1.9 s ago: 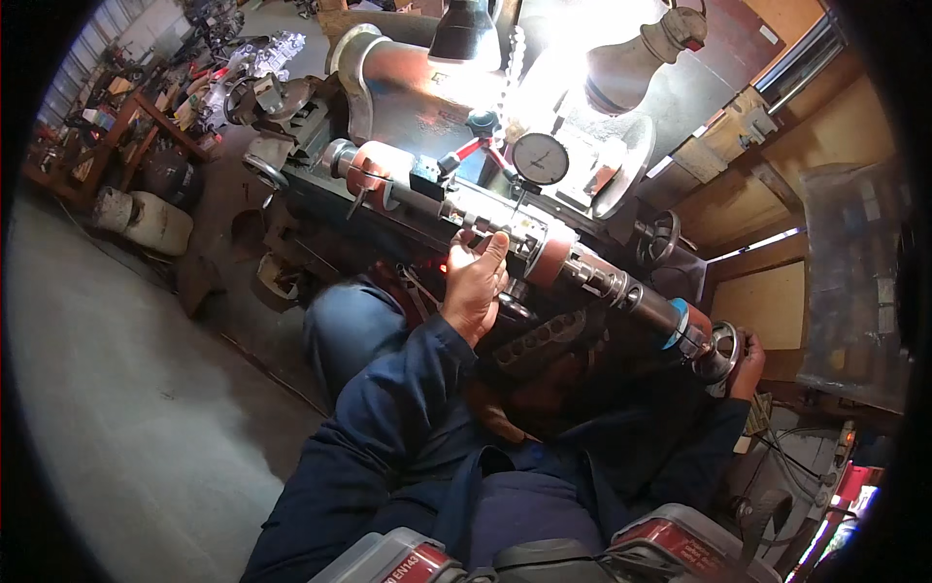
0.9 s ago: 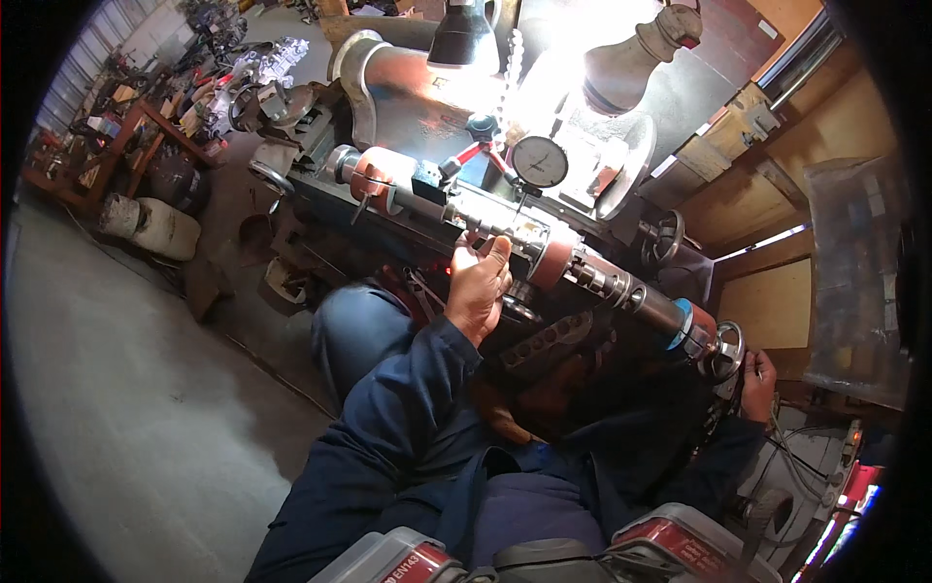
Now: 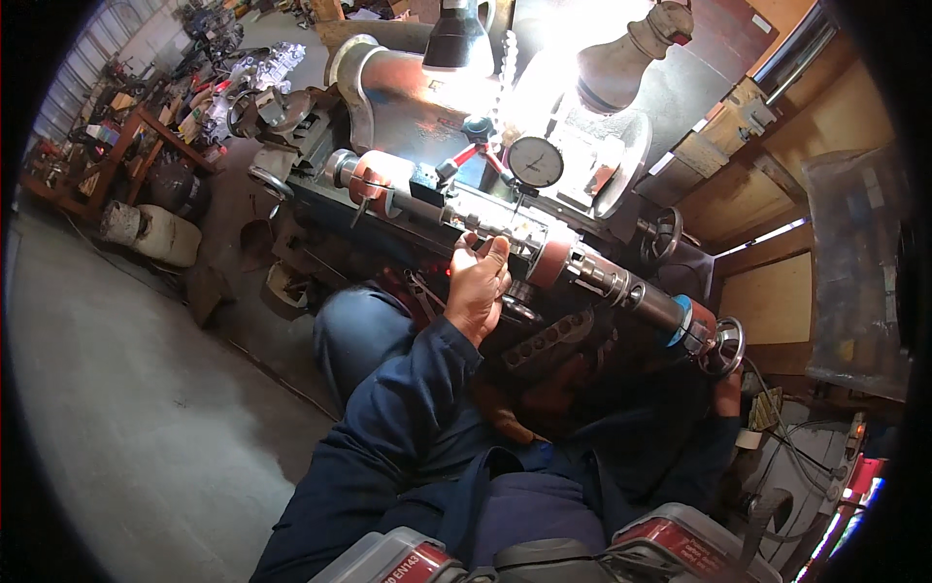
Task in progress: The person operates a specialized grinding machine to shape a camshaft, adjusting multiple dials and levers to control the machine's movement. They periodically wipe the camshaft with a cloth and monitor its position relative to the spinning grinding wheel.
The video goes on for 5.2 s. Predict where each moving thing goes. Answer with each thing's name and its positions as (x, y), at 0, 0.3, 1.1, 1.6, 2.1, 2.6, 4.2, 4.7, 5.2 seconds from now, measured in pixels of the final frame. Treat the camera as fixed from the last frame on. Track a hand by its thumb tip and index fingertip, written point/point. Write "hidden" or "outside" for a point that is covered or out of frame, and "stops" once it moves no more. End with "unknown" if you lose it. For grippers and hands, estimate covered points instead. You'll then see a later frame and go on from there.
left hand: (501, 238)/(482, 231) (501, 238)/(484, 232) (502, 238)/(486, 233) (503, 238)/(484, 231) (505, 238)/(489, 232) (503, 236)/(486, 234) (561, 375)/(569, 356) (567, 373)/(578, 353) (560, 378)/(570, 355)
right hand: (714, 356)/(711, 350) (723, 376)/(725, 368) (752, 322)/(739, 327) (719, 334)/(714, 333) (725, 379)/(723, 369) (752, 333)/(745, 331) (741, 323)/(733, 326) (727, 374)/(724, 370) (738, 328)/(731, 322)

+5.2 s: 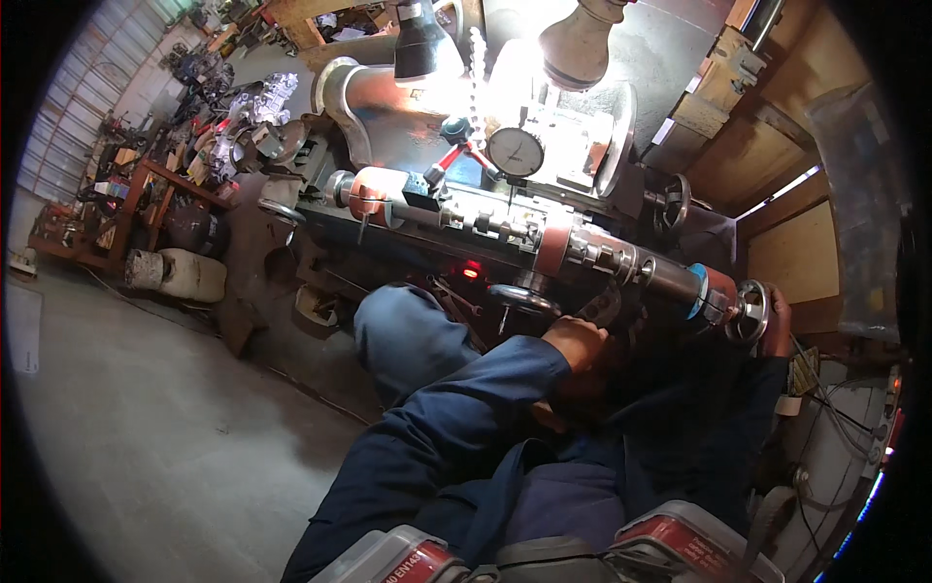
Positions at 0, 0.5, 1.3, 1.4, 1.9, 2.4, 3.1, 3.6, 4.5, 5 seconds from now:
right hand: (763, 290)/(756, 286) (747, 340)/(745, 334) (776, 289)/(766, 291) (771, 285)/(761, 287) (743, 301)/(737, 301) (751, 340)/(747, 330) (779, 299)/(769, 297) (745, 297)/(745, 294) (743, 330)/(739, 321) (750, 347)/(750, 335)

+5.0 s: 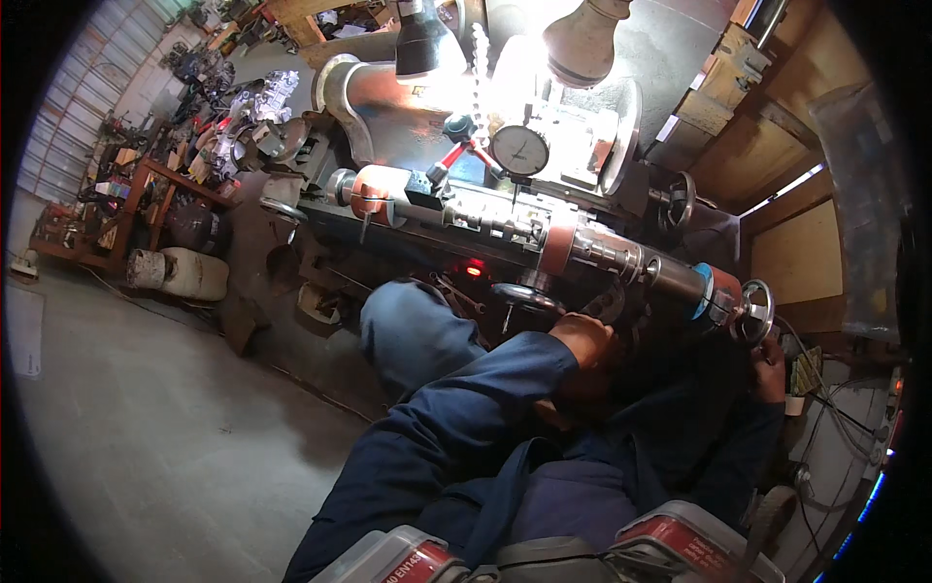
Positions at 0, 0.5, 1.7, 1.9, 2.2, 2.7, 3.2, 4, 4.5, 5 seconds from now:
right hand: (754, 347)/(754, 335) (780, 321)/(769, 320) (773, 283)/(761, 286) (753, 296)/(753, 289) (747, 306)/(745, 302) (746, 329)/(741, 319) (760, 344)/(754, 338) (782, 294)/(772, 293) (750, 301)/(747, 300) (744, 323)/(740, 318)

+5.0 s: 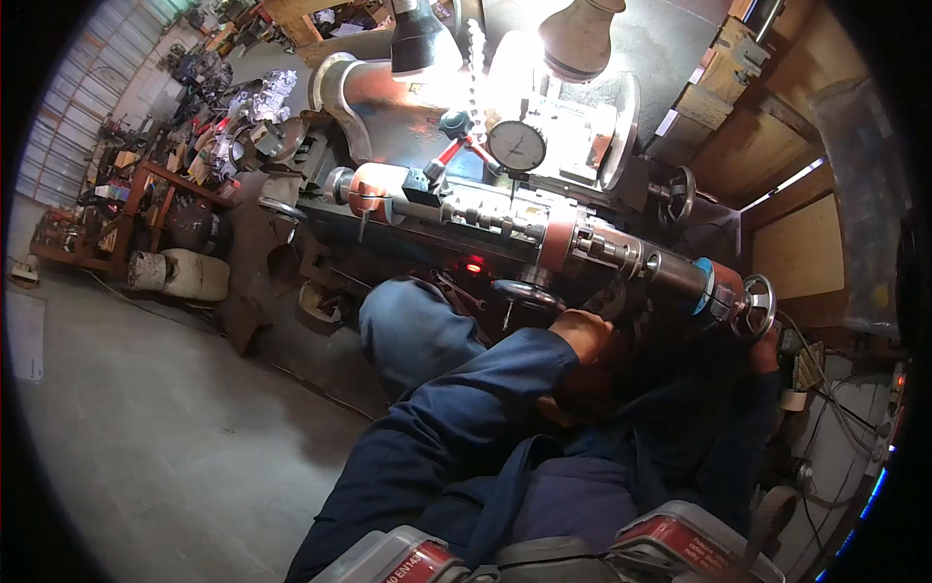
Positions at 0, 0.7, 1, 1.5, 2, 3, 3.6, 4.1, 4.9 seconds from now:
dial indicator on red magnetic stand: (515, 146) (457, 142) (411, 123) (462, 104) (773, 417) hidden hidden hidden hidden
left hand: (593, 357)/(596, 337) (517, 221)/(519, 178) (423, 167)/(413, 157) (572, 226)/(577, 218) (521, 289)/(514, 282) (547, 317)/(510, 281) (495, 283)/(519, 278) (526, 300)/(468, 288) (524, 330)/(500, 296)
right hand: (745, 317)/(741, 312) (777, 300)/(784, 296) (738, 353)/(739, 339) (656, 394)/(698, 358) (777, 418)/(784, 428) (739, 443)/(759, 446) (706, 185)/(700, 192) (688, 194)/(681, 186) (701, 217)/(699, 211)

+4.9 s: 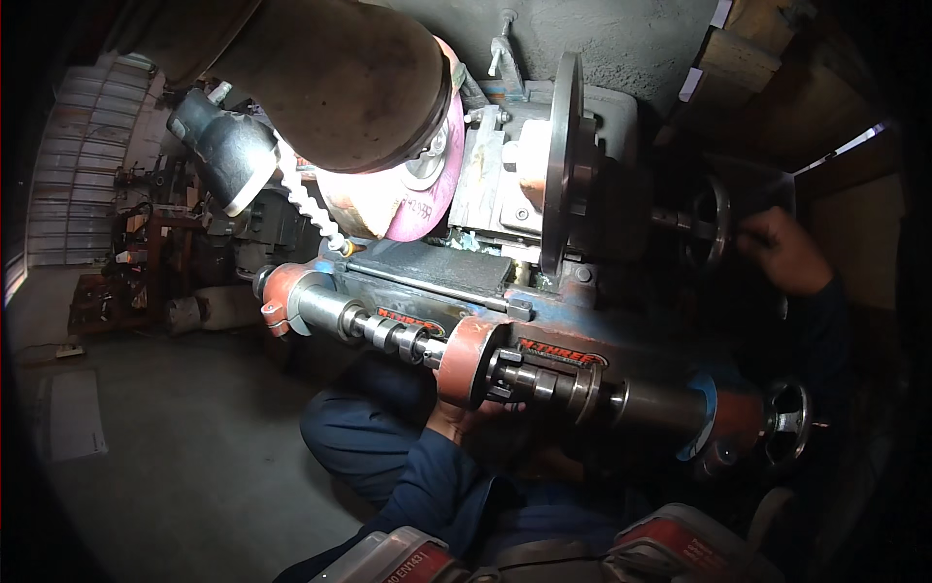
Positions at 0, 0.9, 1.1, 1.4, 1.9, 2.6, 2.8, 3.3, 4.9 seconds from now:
left hand: (514, 382)/(488, 341) (447, 331)/(464, 319) (448, 328)/(465, 317) (450, 327)/(466, 315) (452, 326)/(468, 314) (473, 376)/(479, 351) (486, 371)/(491, 345) (484, 380)/(490, 354) (502, 392)/(506, 351)
right hand: (742, 245)/(740, 232) (711, 220)/(707, 200) (716, 226)/(709, 206) (741, 215)/(734, 223) (741, 193)/(739, 191) (707, 219)/(701, 211) (737, 234)/(742, 203) (725, 193)/(728, 185) (718, 202)/(714, 194)

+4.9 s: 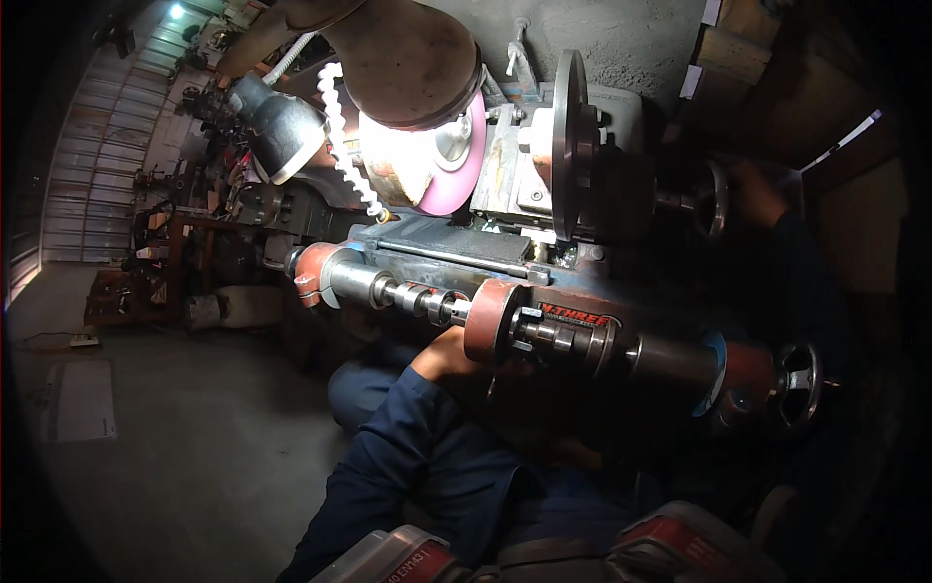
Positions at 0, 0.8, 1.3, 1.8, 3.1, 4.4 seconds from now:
steel feed handwheel with crank: (711, 201) (718, 192) (719, 193) (720, 194) (729, 193) (722, 190)
chrome cross-feed handwheel: (502, 367) (520, 359) (522, 359) (527, 359) (535, 354) (534, 354)
left hand: (521, 371)/(525, 333) (514, 372)/(526, 350) (515, 370)/(526, 338) (516, 369)/(526, 333) (527, 366)/(532, 356) (515, 364)/(524, 340)
right hand: (721, 190)/(717, 183) (744, 182)/(741, 191) (744, 180)/(745, 196) (747, 176)/(748, 194) (737, 232)/(727, 212) (743, 194)/(733, 180)

